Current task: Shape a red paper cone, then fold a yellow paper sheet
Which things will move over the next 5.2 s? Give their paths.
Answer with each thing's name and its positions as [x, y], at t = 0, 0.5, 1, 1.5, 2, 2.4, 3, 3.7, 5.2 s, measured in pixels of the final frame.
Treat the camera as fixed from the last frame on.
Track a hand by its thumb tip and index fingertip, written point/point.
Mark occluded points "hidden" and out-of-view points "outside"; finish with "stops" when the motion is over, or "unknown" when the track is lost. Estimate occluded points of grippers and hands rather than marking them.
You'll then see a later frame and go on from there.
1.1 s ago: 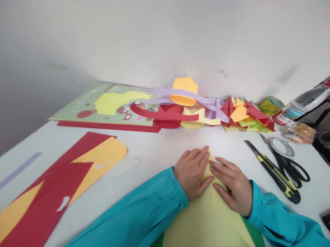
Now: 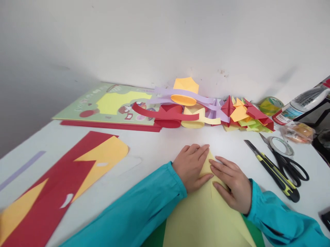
left hand: [213, 175]/[210, 151] [211, 182]/[210, 153] [213, 194]/[211, 153] [217, 197]/[211, 153] [217, 198]/[211, 153] [216, 192]/[211, 153] [216, 194]/[210, 153] [215, 195]/[210, 153] [215, 198]/[208, 150]

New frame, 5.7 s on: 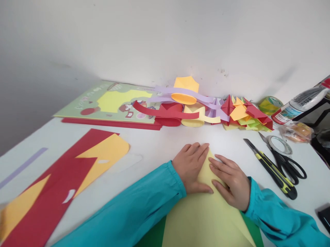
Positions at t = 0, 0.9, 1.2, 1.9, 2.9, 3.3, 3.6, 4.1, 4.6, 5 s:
left hand: [214, 194]/[209, 150] [214, 192]/[209, 150] [213, 192]/[209, 150] [213, 192]/[209, 150] [214, 190]/[209, 150] [214, 190]/[209, 150] [215, 191]/[209, 150] [214, 190]/[209, 150] [214, 189]/[209, 150] [215, 185]/[209, 151]

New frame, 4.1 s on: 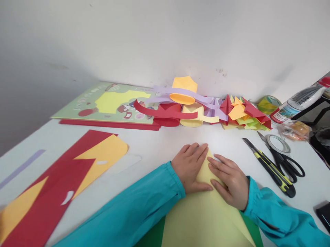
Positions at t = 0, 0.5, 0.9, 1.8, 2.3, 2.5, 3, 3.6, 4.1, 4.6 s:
right hand: [213, 181]/[207, 166] [214, 181]/[207, 167] [209, 182]/[207, 160] [213, 166]/[208, 156] [208, 165]/[206, 151] [209, 166]/[206, 153] [210, 173]/[208, 160] [210, 172]/[207, 159] [209, 171]/[208, 161] [208, 172]/[208, 162]

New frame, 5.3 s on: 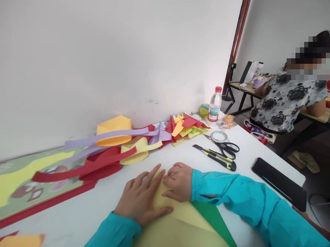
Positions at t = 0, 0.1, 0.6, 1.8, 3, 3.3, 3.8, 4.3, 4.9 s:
pale yellow paper sheet: [174, 228] [174, 227] [174, 228] [173, 237] [172, 233] [172, 234] [171, 241] [171, 241] [171, 244]
right hand: [158, 198]/[165, 184] [158, 198]/[165, 183] [160, 198]/[165, 185] [171, 198]/[164, 181] [170, 200]/[164, 183] [172, 200]/[166, 186] [178, 206]/[169, 192] [177, 210]/[169, 193] [185, 205]/[182, 204]

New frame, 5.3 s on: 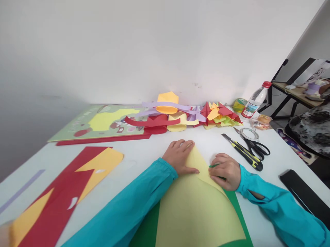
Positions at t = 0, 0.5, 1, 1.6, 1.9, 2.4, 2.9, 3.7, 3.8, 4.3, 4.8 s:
right hand: [211, 177]/[210, 177] [209, 173]/[204, 160] [216, 170]/[206, 167] [220, 175]/[210, 175] [223, 177]/[214, 179] [228, 183]/[219, 188] [233, 187]/[222, 191] [236, 190]/[228, 196] [236, 191]/[229, 198] [234, 190]/[228, 196] [216, 189]/[209, 175]

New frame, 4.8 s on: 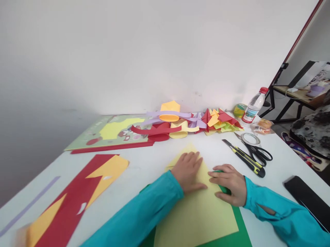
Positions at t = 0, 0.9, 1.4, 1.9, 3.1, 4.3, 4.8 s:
pale yellow paper sheet: [194, 200] [197, 198] [197, 198] [197, 198] [202, 202] stops
left hand: [206, 187]/[202, 159] [203, 159]/[194, 145] [205, 163]/[197, 149] [205, 160]/[194, 146] [209, 165]/[199, 150] [202, 158]/[195, 145] [201, 155]/[196, 146]
right hand: [217, 196]/[209, 182] [217, 194]/[209, 183] [216, 193]/[209, 183] [215, 194]/[209, 185] [217, 189]/[215, 189] stops

